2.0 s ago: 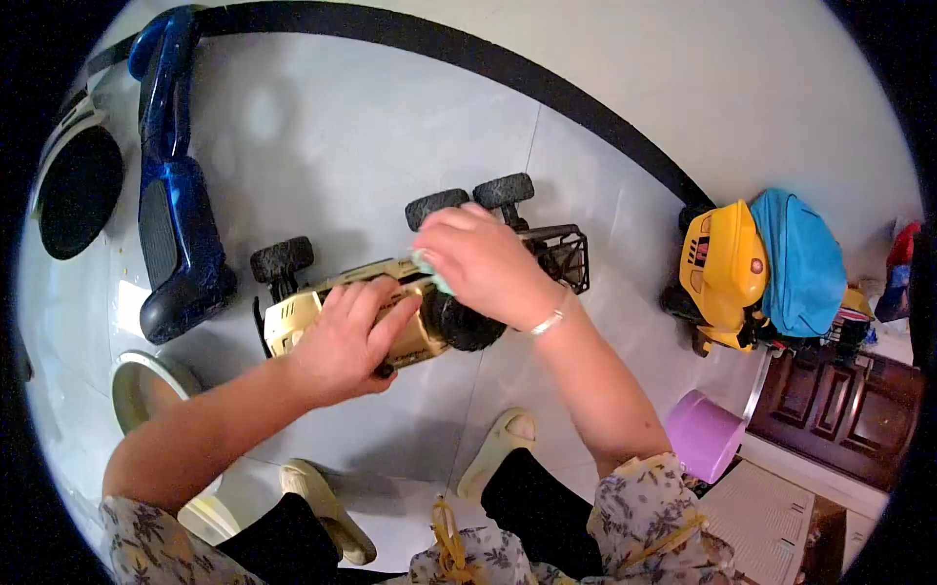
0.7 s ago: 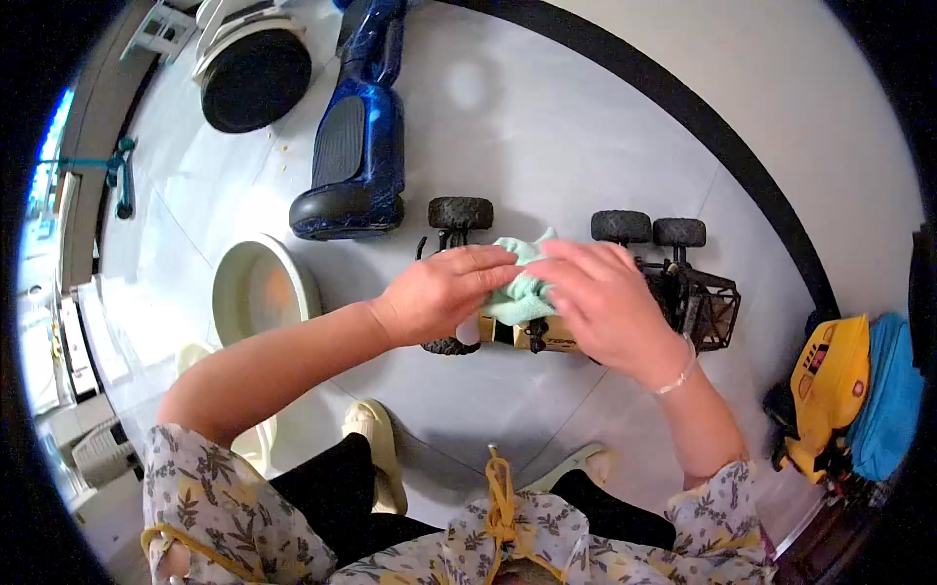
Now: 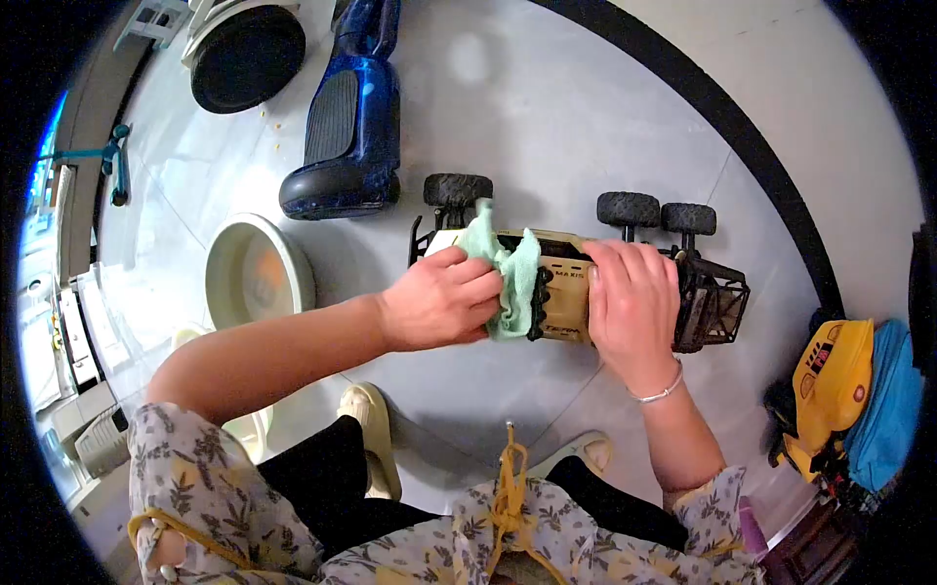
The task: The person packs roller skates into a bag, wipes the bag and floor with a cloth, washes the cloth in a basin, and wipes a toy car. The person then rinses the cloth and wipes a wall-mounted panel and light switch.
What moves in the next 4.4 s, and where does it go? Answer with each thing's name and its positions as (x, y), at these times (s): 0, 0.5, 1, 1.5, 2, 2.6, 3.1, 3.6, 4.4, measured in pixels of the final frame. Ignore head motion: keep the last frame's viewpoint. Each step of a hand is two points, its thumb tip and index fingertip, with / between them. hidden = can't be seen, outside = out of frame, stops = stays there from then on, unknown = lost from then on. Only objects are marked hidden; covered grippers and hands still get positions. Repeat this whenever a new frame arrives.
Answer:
light green cloth: (505, 272) (463, 254) (506, 255) (547, 293) (542, 296) (612, 268) (452, 243) (509, 362) (551, 305)
small pale pink brush: (457, 318) (457, 318) (457, 318) (457, 318) (371, 303) (343, 308) (373, 272) (383, 283) (377, 277)
left hand: (470, 324)/(481, 304) (415, 274)/(422, 247) (494, 255)/(513, 216) (379, 292)/(384, 273) (372, 290)/(369, 286) (340, 314)/(345, 309) (411, 272)/(418, 277) (423, 290)/(431, 295) (435, 293)/(432, 303)
right hand: (597, 272)/(596, 246) (598, 276)/(596, 256) (553, 303)/(577, 224) (583, 313)/(559, 264) (576, 313)/(561, 266) (624, 289)/(653, 228) (439, 341)/(429, 303) (532, 395)/(525, 372) (562, 344)/(562, 322)

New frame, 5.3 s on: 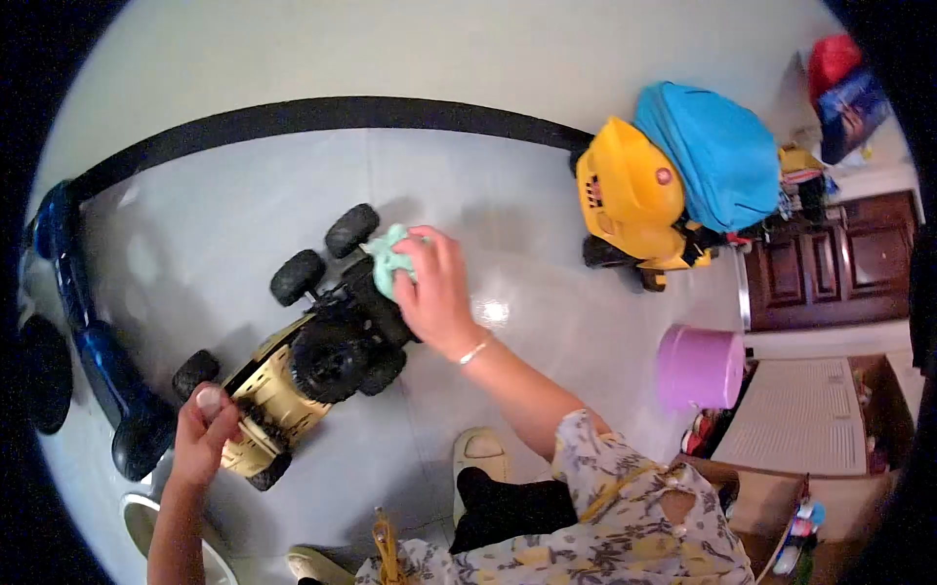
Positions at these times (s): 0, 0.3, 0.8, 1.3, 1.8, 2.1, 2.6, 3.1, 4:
light green cloth: (389, 259) (399, 252) (406, 269) (386, 281) (381, 401) (378, 403) (461, 333) (460, 324) (353, 365)
small pale pink brush: (211, 401) (214, 399) (209, 393) (198, 395) (197, 401) (203, 414) (208, 413) (203, 415) (197, 425)
left hand: (234, 408)/(227, 410) (239, 408)/(232, 405) (233, 403)/(229, 405) (221, 403)/(219, 409) (220, 411)/(217, 415) (223, 422)/(221, 426) (231, 425)/(227, 426) (227, 426)/(222, 428) (214, 428)/(214, 436)
right hand: (406, 274)/(405, 252) (418, 257)/(415, 235) (402, 256)/(409, 245) (381, 297)/(393, 284) (380, 418)/(382, 400) (382, 399)/(384, 374) (460, 326)/(468, 310) (460, 311)/(460, 311) (367, 379)/(356, 349)

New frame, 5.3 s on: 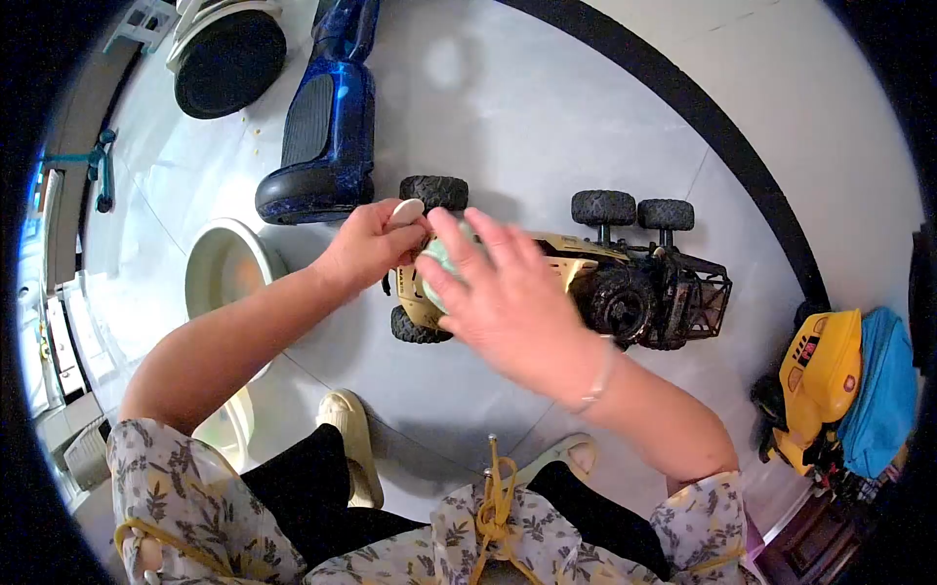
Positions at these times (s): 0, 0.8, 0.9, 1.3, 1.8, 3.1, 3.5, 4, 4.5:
light green cloth: (444, 263) (339, 582) outside hidden hidden hidden hidden hidden hidden
small pale pink brush: (407, 214) (209, 433) (178, 465) hidden hidden hidden hidden hidden hidden
left hand: (425, 233)/(426, 233) (219, 449)/(233, 444) (191, 477)/(202, 474) unknown
right hand: (462, 295)/(442, 253) (419, 302)/(397, 261) (370, 345)/(339, 298) unknown

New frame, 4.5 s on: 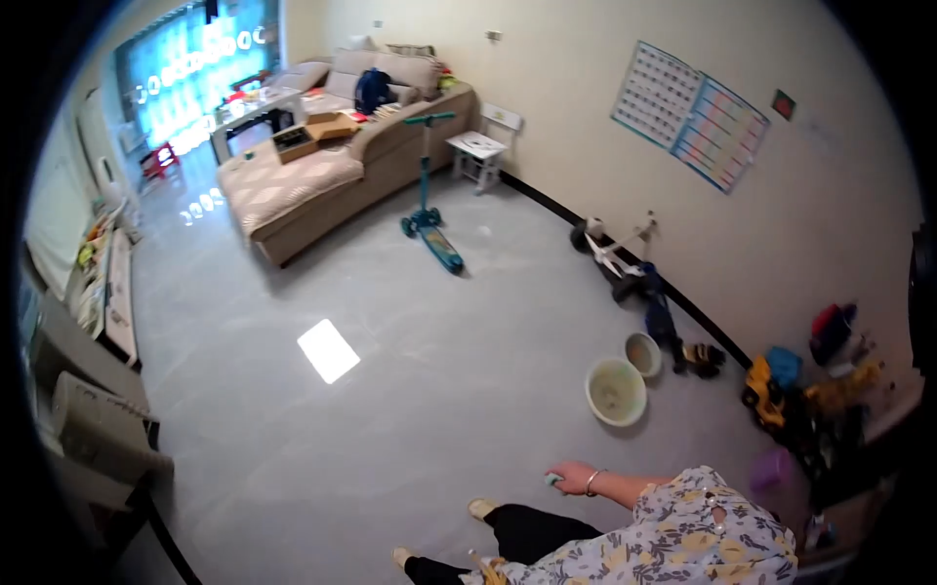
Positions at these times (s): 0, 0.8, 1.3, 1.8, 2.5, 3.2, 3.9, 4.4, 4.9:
light green cloth: (552, 478) outside (595, 575) (645, 535) (693, 486) (677, 377) (645, 373) (645, 375) (633, 380)
left hand: (409, 565)/(403, 565) (404, 575)/(397, 575) (397, 583)/(389, 582) unknown
right hand: (555, 486)/(550, 481) outside/(600, 581) (583, 584)/(586, 572) unknown

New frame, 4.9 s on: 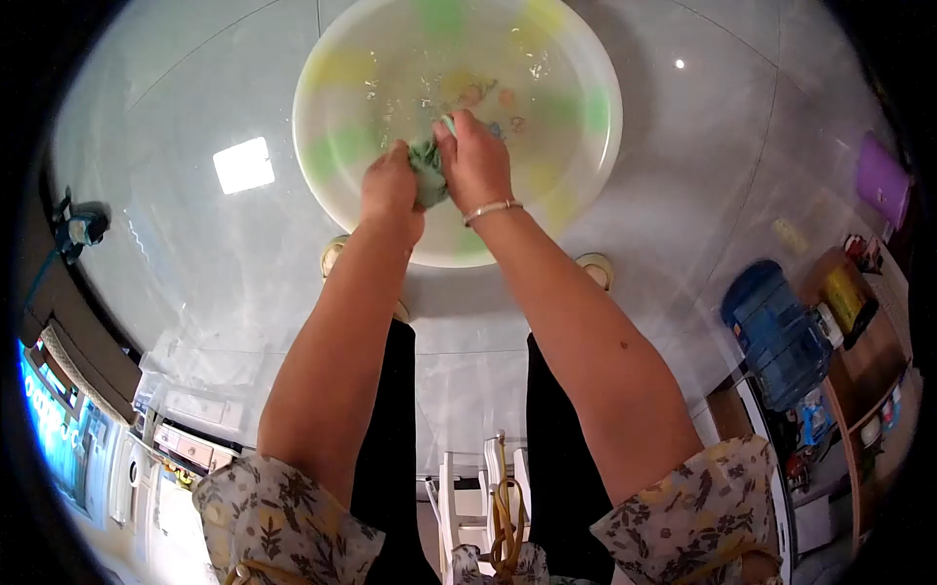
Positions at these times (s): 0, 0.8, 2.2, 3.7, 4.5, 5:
light green cloth: (429, 167) (495, 186) (310, 272) hidden hidden (265, 289)
left hand: (406, 144)/(420, 146) (498, 186)/(498, 163) (329, 217)/(378, 191) (310, 224)/(378, 226) (328, 176)/(392, 184) (169, 233)/(268, 211)
right hand: (444, 120)/(459, 117) (452, 200)/(458, 201) (321, 221)/(337, 208) (364, 209)/(423, 154) (400, 181)/(375, 186) (362, 337)/(403, 222)

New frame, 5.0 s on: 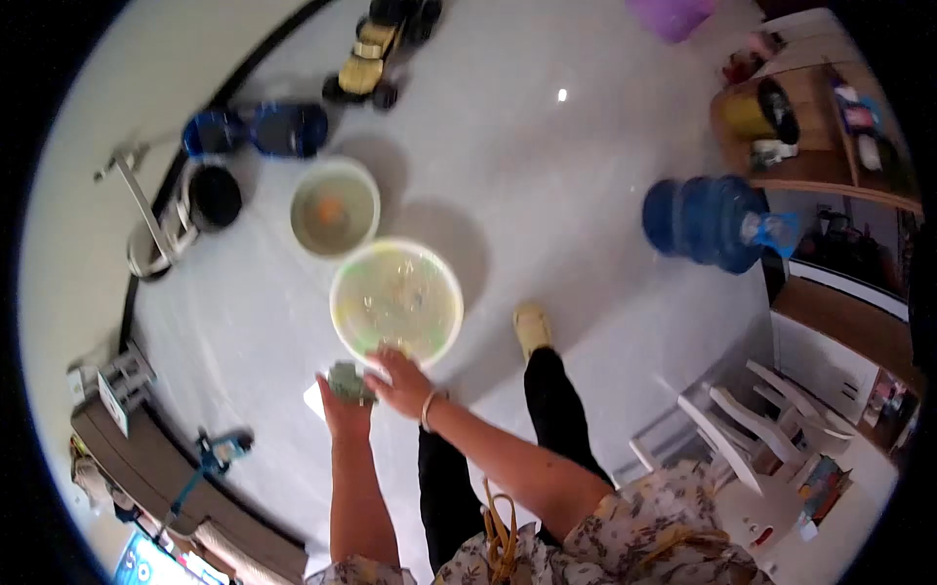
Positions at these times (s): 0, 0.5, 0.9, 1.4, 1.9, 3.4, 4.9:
light green cloth: (348, 383) (485, 466) outside hidden hidden hidden hidden
left hand: (318, 376)/(341, 364) (448, 502)/(418, 414) unknown
right hand: (367, 377)/(367, 352) (506, 409)/(465, 363) (793, 65)/outside unknown

